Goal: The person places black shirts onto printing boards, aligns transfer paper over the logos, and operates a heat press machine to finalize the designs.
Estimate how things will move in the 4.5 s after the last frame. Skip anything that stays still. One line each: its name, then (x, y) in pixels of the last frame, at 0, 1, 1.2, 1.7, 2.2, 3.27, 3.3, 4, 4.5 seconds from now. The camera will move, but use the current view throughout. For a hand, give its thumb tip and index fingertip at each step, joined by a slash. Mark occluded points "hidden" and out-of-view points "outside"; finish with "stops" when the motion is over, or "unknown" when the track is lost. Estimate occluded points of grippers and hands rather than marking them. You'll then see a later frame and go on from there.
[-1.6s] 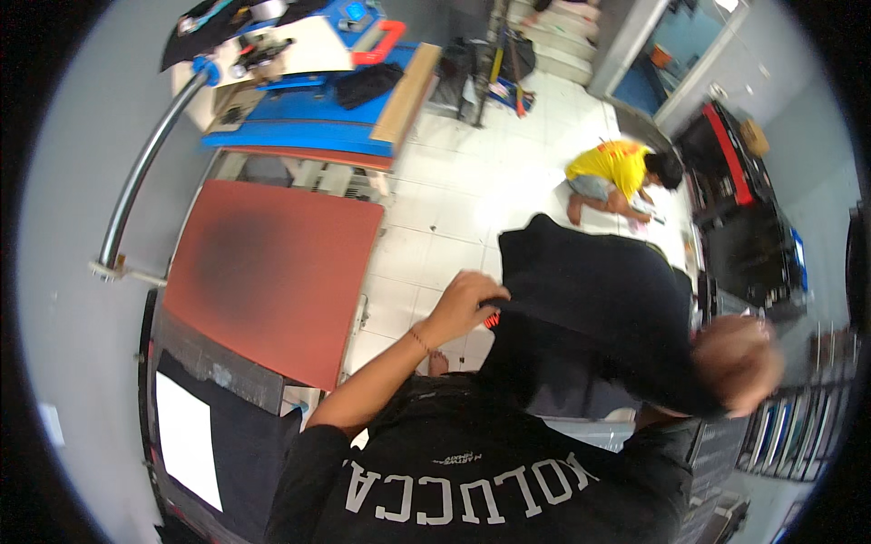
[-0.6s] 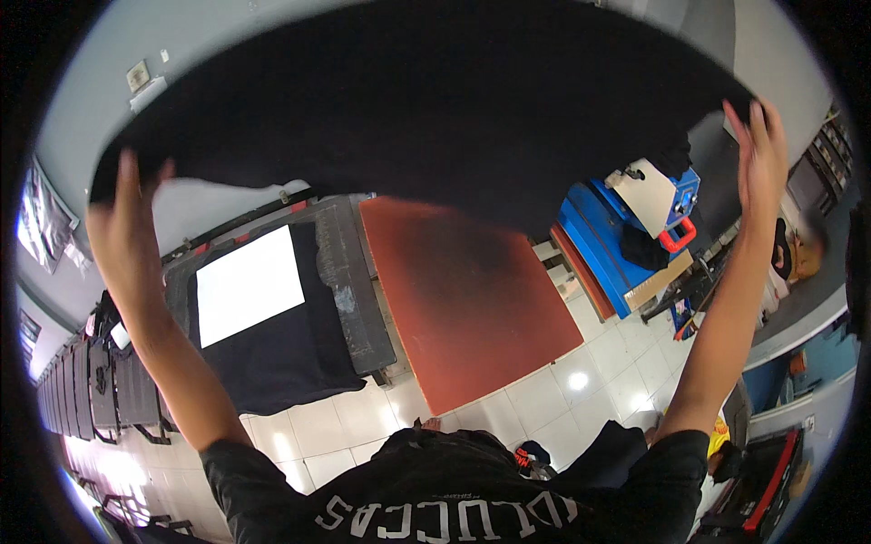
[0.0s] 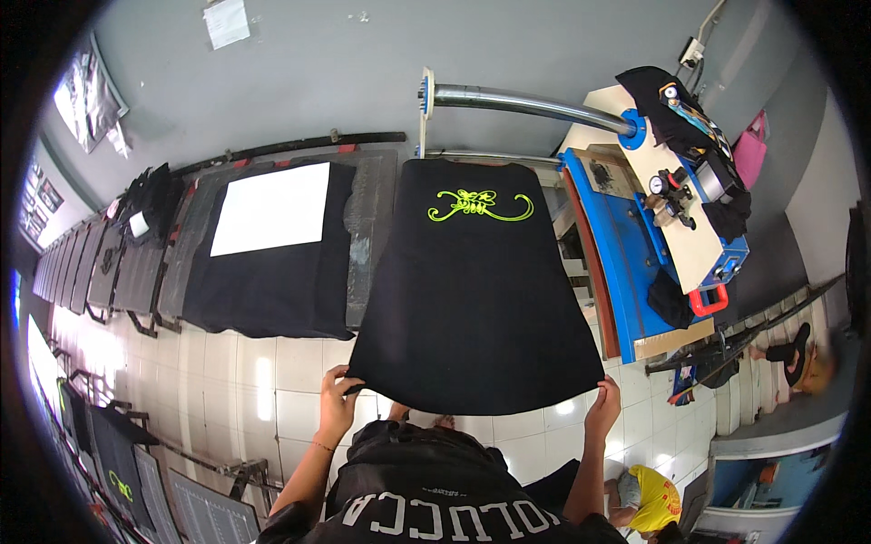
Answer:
white paper sheet: hidden outside outside outside outside (481, 255) (481, 254) (523, 244) (523, 244)
left hand: (359, 392)/(361, 384) (353, 490)/(354, 481) (355, 497)/(358, 490) (344, 486)/(342, 488) (285, 533)/(280, 527) (505, 192)/(502, 191) (506, 192)/(503, 190) (404, 382)/(406, 372) (578, 389)/(589, 367)
right hand: (606, 386)/(603, 384) (506, 476)/(502, 469) (507, 471)/(502, 465) (511, 445)/(504, 443) (465, 425)/(460, 416) (552, 475)/(559, 465) (554, 480)/(561, 470) (689, 307)/(702, 302) (683, 310)/(696, 308)

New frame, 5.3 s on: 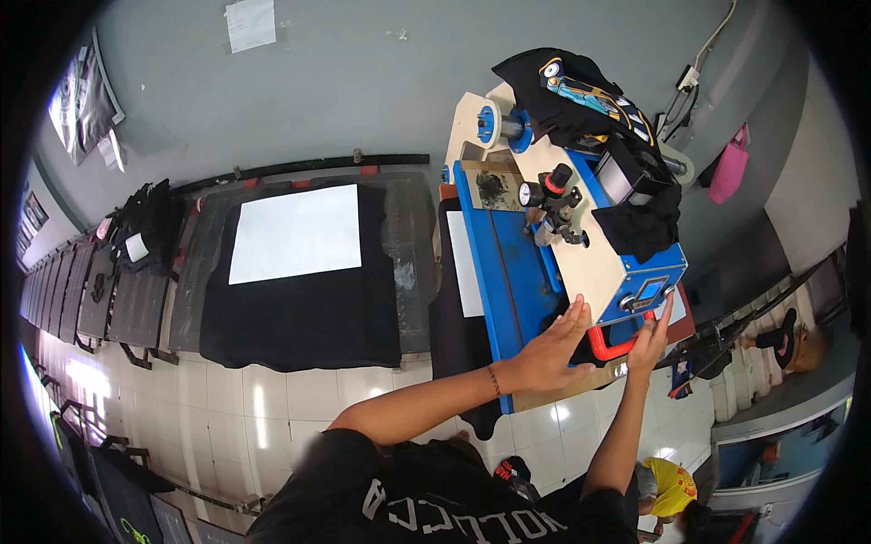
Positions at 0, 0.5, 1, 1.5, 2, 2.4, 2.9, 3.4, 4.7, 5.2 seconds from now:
white paper sheet: (297, 233) (297, 233) (297, 233) (297, 233) (296, 230) (330, 236) (419, 207) (466, 132) (245, 502) outside
blue and cream heat press head with red handle: (561, 252) (560, 249) (537, 247) stops
left hand: (589, 367)/(585, 303) (568, 374)/(577, 323) (291, 320)/(290, 313) (238, 283)/(241, 284) (243, 273)/(252, 277) (266, 259)/(249, 250) (285, 253)/(269, 237) (352, 235)/(342, 215) (243, 538)/(244, 534) outside
right hand: (651, 323)/(672, 294) (649, 326)/(669, 294) (513, 350)/(509, 336) (287, 299)/(287, 286) (259, 284)/(264, 272) (321, 229)/(324, 235) (447, 169)/(447, 176) (448, 99)/(469, 96) (426, 347)/(420, 327) (402, 369)/(395, 351)

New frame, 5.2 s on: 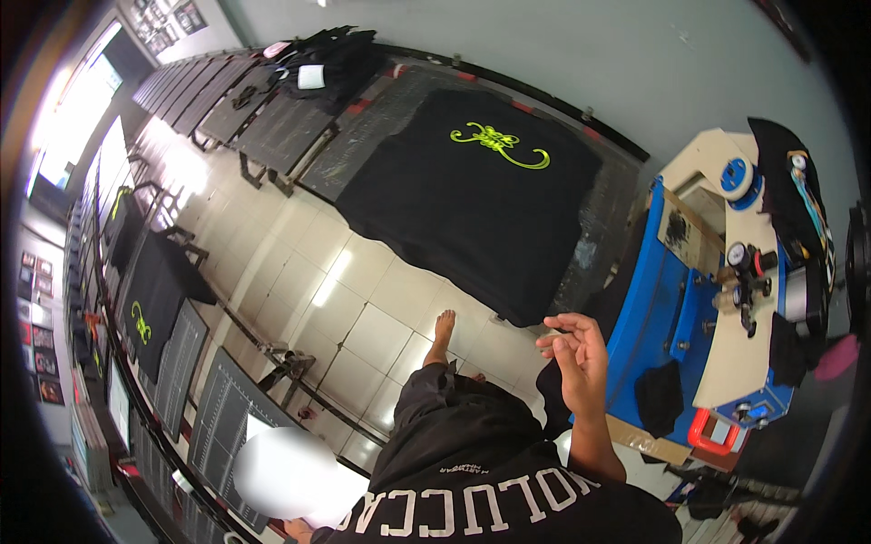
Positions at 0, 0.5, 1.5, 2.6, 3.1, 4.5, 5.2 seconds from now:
blue and cream heat press head with red handle: (708, 306) (708, 306) (708, 306) (708, 306) (708, 328) (715, 329) (717, 326)
left hand: (289, 493)/(285, 494) (242, 425)/(228, 425) (493, 123)/(483, 109) (553, 346)/(565, 315) (532, 379)/(530, 375) (514, 410)/(499, 403) (496, 398)/(477, 392)
right hand: (557, 339)/(559, 317) (681, 403)/(684, 389) (713, 484)/(708, 475) (714, 468)/(707, 452) (713, 451)/(703, 438) (720, 445)/(710, 430) (721, 442)/(711, 432)

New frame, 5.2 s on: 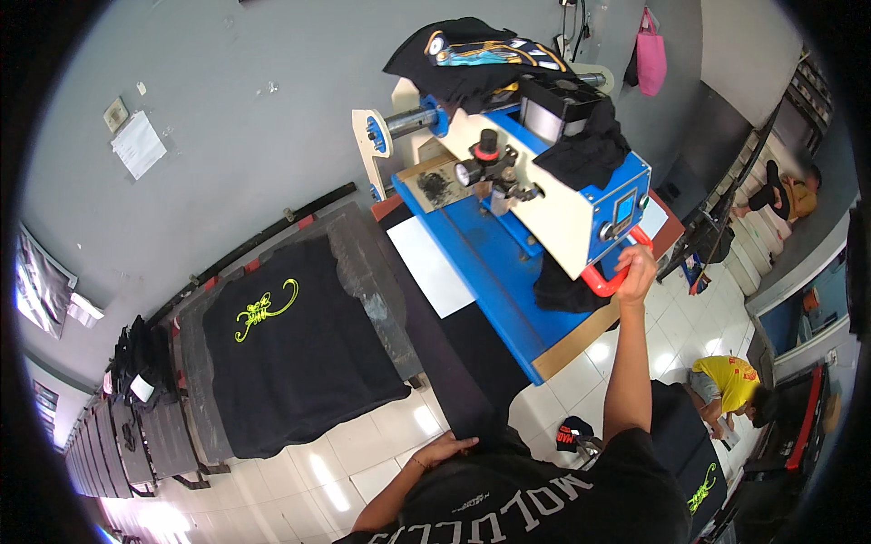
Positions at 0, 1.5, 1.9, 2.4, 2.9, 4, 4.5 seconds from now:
black shirt with neon green logo: (463, 347) (434, 350) (391, 356) (191, 331) (131, 339) (237, 401) (253, 399)
blue and cream heat press head with red handle: (517, 218) (552, 179) stops
left hand: (479, 441)/(468, 452) (380, 463)/(369, 467) (288, 441)/(277, 441) (83, 357)/(89, 351) (84, 401)/(87, 389) (230, 476)/(236, 476) (274, 483)/(279, 479)
right hand: (637, 254)/(622, 258) (575, 332)/(559, 347) (593, 260)/(584, 246) (199, 171)/(211, 168) (143, 271)/(148, 258) (341, 411)/(345, 413) (381, 447)/(390, 438)

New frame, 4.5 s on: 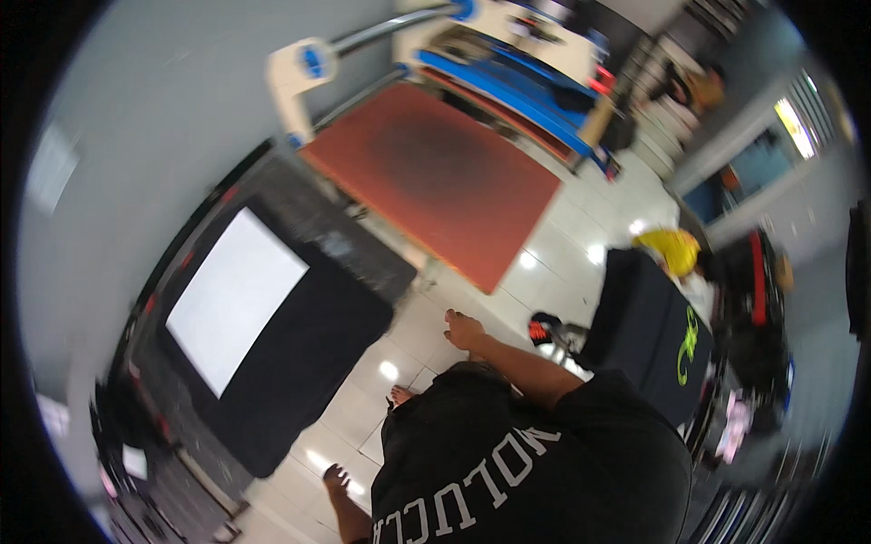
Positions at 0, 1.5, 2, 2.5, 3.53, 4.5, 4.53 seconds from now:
black shirt with neon green logo: (651, 333) (668, 324) (700, 283) (590, 109) (427, 181) (449, 217) (449, 217)
left hand: (335, 463)/(335, 458) (601, 324)/(591, 317) (627, 278)/(634, 273) (401, 24)/(367, 50) (422, 366)/(419, 355) (482, 480)/(462, 502) (485, 491)/(469, 514)
right hand: (449, 332)/(453, 318) (636, 339)/(633, 341) (762, 300)/(753, 295) (751, 31)/(744, 23) (593, 154)/(586, 155) (581, 226)/(581, 216) (578, 233)/(577, 223)

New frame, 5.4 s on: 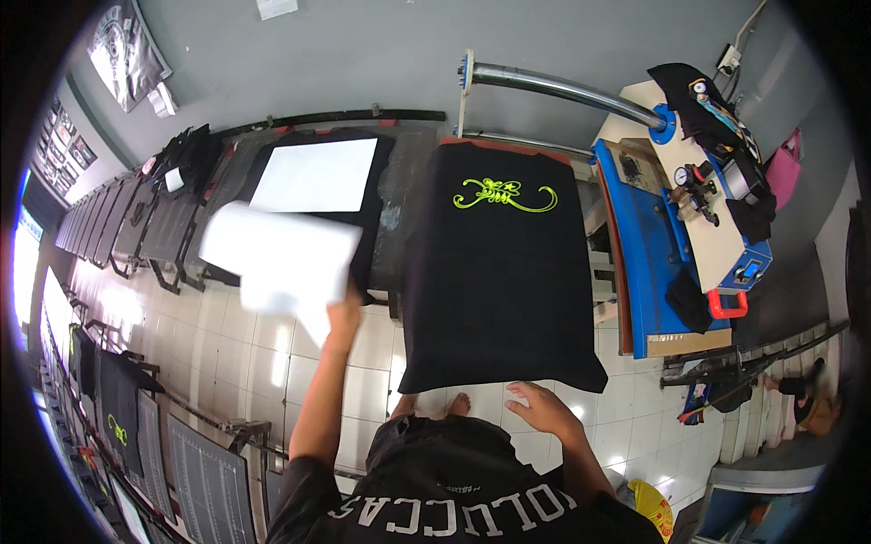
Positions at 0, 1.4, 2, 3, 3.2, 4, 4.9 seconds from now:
white paper sheet: (316, 175) (316, 175) (316, 175) (316, 175) (316, 175) (442, 172) (487, 152)
white paper sheet: (283, 261) (540, 216) (540, 216) (540, 216) hidden hidden hidden
left hand: (347, 282)/(343, 261) (531, 291)/(534, 263) (580, 342)/(580, 312) (448, 375)/(443, 364) (432, 337)/(427, 324) (379, 267)/(372, 261) unknown
right hand: (511, 404)/(515, 389) (699, 305)/(718, 307) (744, 309)/(756, 291) (696, 285)/(699, 273) (541, 249)/(540, 237) (377, 209)/(381, 205) (531, 144)/(532, 150)

